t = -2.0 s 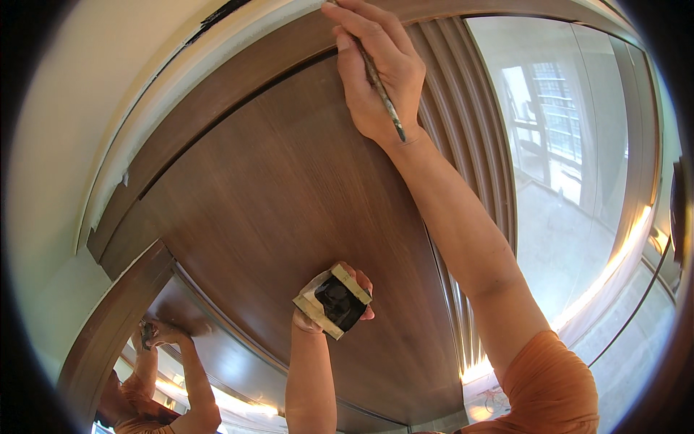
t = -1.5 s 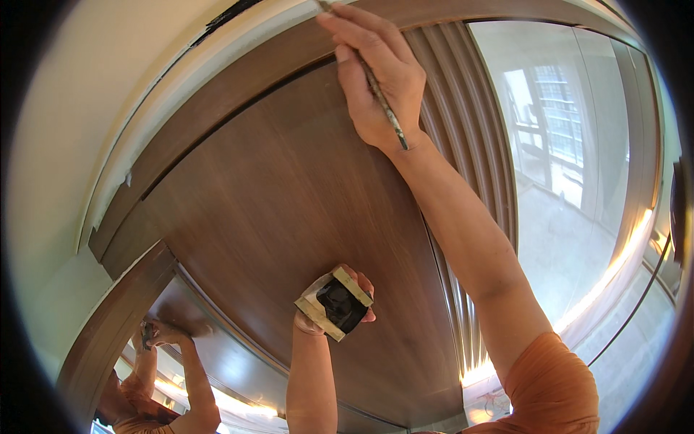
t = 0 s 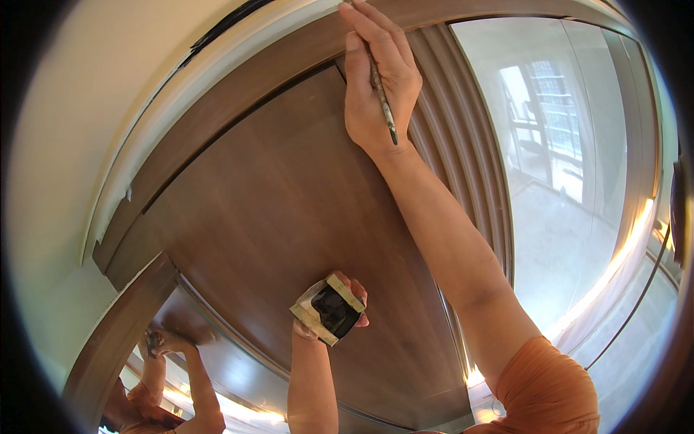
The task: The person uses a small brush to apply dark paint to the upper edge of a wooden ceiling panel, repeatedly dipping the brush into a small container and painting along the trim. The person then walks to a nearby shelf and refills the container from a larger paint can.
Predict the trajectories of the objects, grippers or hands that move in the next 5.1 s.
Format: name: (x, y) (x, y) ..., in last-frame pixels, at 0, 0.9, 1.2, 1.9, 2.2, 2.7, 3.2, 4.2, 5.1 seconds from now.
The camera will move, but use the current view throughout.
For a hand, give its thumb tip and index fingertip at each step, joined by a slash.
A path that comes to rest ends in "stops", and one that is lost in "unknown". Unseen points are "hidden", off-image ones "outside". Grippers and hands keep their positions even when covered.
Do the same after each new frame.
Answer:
thin paintbrush: (369, 54) (358, 54) (387, 52) (369, 53) (386, 53) (400, 152) (417, 284) (418, 187) (402, 44)
left hand: (303, 331)/(344, 284) (303, 336)/(344, 284) (303, 332)/(345, 283) (303, 337)/(342, 284) (304, 337)/(341, 284) (307, 326)/(348, 285) (319, 341)/(344, 266) (311, 332)/(346, 276) (300, 336)/(342, 286)
right hand: (357, 35)/(352, 3) (347, 47)/(338, 17) (373, 34)/(368, 9) (359, 37)/(352, 14) (375, 35)/(369, 10) (399, 156)/(402, 141) (404, 299)/(402, 299) (423, 196)/(425, 183) (416, 61)/(400, 26)

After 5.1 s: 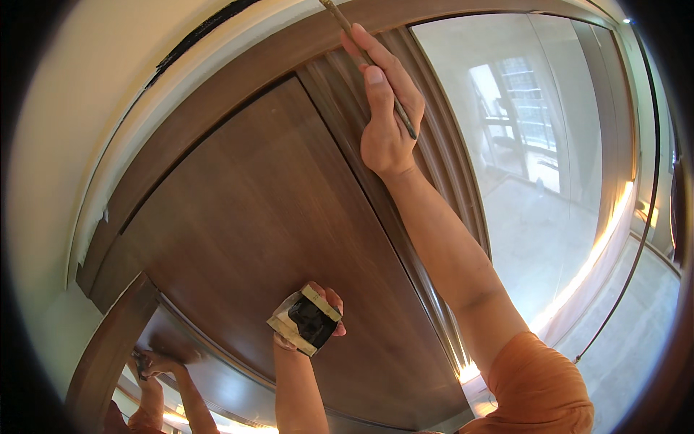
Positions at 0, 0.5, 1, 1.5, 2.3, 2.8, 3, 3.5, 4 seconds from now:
thin paintbrush: (361, 51) (358, 48) (342, 48) (355, 50) (320, 61) (364, 46) (371, 48) (317, 61) (356, 48)
left hand: (283, 346)/(319, 294) (282, 343)/(318, 294) (284, 342)/(318, 294) (282, 335)/(318, 296) (283, 347)/(318, 294) (277, 332)/(317, 296) (281, 343)/(318, 296) (284, 345)/(316, 295) (280, 336)/(317, 297)
right hand: (375, 67)/(359, 33) (365, 60)/(351, 29) (356, 65)/(338, 29) (359, 63)/(348, 30) (332, 80)/(313, 46) (365, 61)/(355, 28) (368, 62)/(362, 26) (321, 81)/(305, 47) (352, 65)/(346, 30)

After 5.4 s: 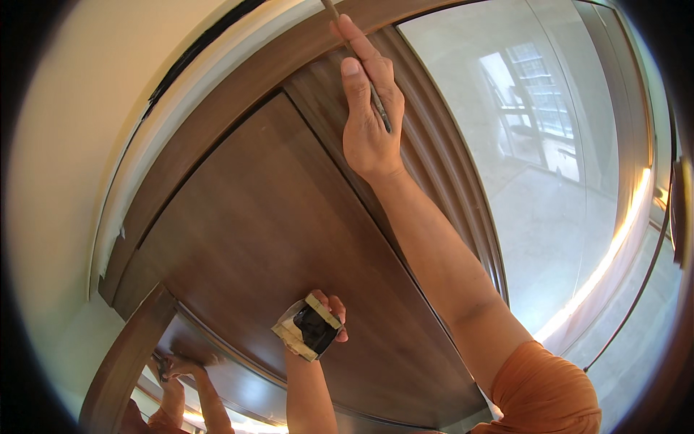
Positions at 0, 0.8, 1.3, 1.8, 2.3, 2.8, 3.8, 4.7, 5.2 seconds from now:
thin paintbrush: (355, 51) (292, 84) (369, 175) (462, 331) (433, 374) (386, 393) (340, 425) outside outside
small taped box of dark paint: (308, 327) (312, 326) (306, 317) (311, 322) (289, 404) (286, 422) outside outside outside
left hand: (281, 323)/(321, 306) (285, 334)/(322, 304) (292, 339)/(324, 299) (295, 344)/(317, 304) (286, 422)/(287, 390) outside/(287, 402) outside/(309, 414) outside/(289, 425) outside/(287, 423)
right hand: (344, 63)/(345, 27) (298, 101)/(279, 73) (389, 183)/(390, 169) (472, 328)/(473, 323) (419, 377)/(420, 363) (383, 396)/(373, 382) outside (181, 103)/(191, 90) (182, 99)/(186, 95)

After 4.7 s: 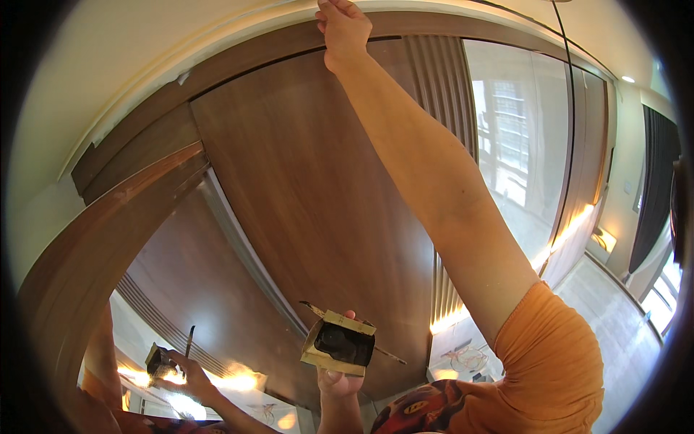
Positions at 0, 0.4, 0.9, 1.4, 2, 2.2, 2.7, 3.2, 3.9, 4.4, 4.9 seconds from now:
thin paintbrush: (352, 333) (350, 332) (347, 332) (346, 331) (347, 332) (353, 333) (390, 332) (402, 337) (487, 285) (473, 292) (454, 305)
small taped box of dark paint: (339, 344) (336, 343) (331, 344) (338, 343) (360, 348) (359, 348) (376, 354) (383, 349) (376, 329) stops
left hand: (332, 375)/(327, 316) (330, 373)/(323, 317) (324, 376)/(317, 317) (331, 378)/(326, 318) (346, 379)/(357, 320) (346, 382)/(358, 320) (362, 382)/(378, 326) (365, 372)/(388, 322) (363, 351)/(366, 305) (378, 359)/(363, 307) (378, 361)/(359, 310)
right hand: (322, 2)/outside (323, 1)/(321, 1) (324, 4)/(322, 5) (285, 27)/(277, 24) (197, 92)/(183, 76) (214, 105)/(208, 103) (410, 348)/(395, 330) (414, 358)/(407, 325) (481, 289)/(498, 284) (493, 291)/(472, 291) (440, 315)/(429, 312)

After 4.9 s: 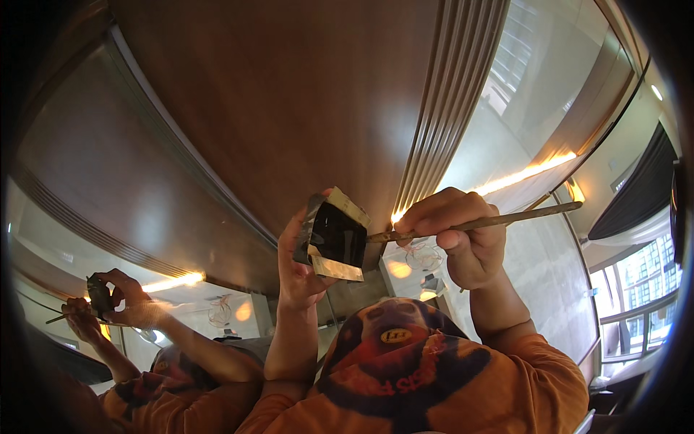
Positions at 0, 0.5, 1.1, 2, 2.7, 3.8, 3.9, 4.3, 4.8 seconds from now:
thin paintbrush: (466, 226) (452, 224) (477, 197) hidden hidden hidden hidden hidden hidden
small taped box of dark paint: (333, 235) (334, 234) (316, 224) outside outside outside stops
left hand: (336, 280)/(312, 199) (335, 278)/(318, 196) (319, 266)/(296, 204) outside outside outside stops
right hand: (444, 239)/(422, 226) (430, 238)/(411, 225) (465, 209)/(440, 199) unknown

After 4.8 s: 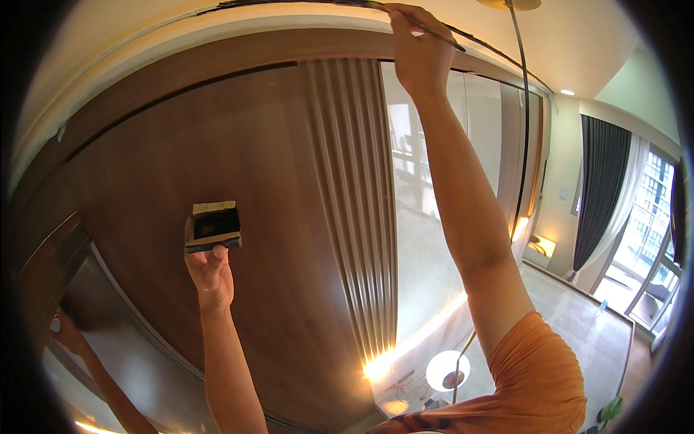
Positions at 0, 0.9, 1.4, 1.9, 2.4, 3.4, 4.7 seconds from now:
thin paintbrush: (412, 22) (340, 11) (313, 124) (263, 159) (262, 163) (310, 10) (220, 41)
left hand: (221, 246)/(206, 213) (222, 247)/(208, 212) (229, 246)/(209, 210) (236, 255)/(211, 209) stops
right hand: (397, 15)/(391, 10) (315, 4)/(310, 2) (285, 129)/(280, 123) (243, 192)/(245, 194) (246, 198)/(249, 201) outside/(246, 0) (201, 28)/(195, 16)

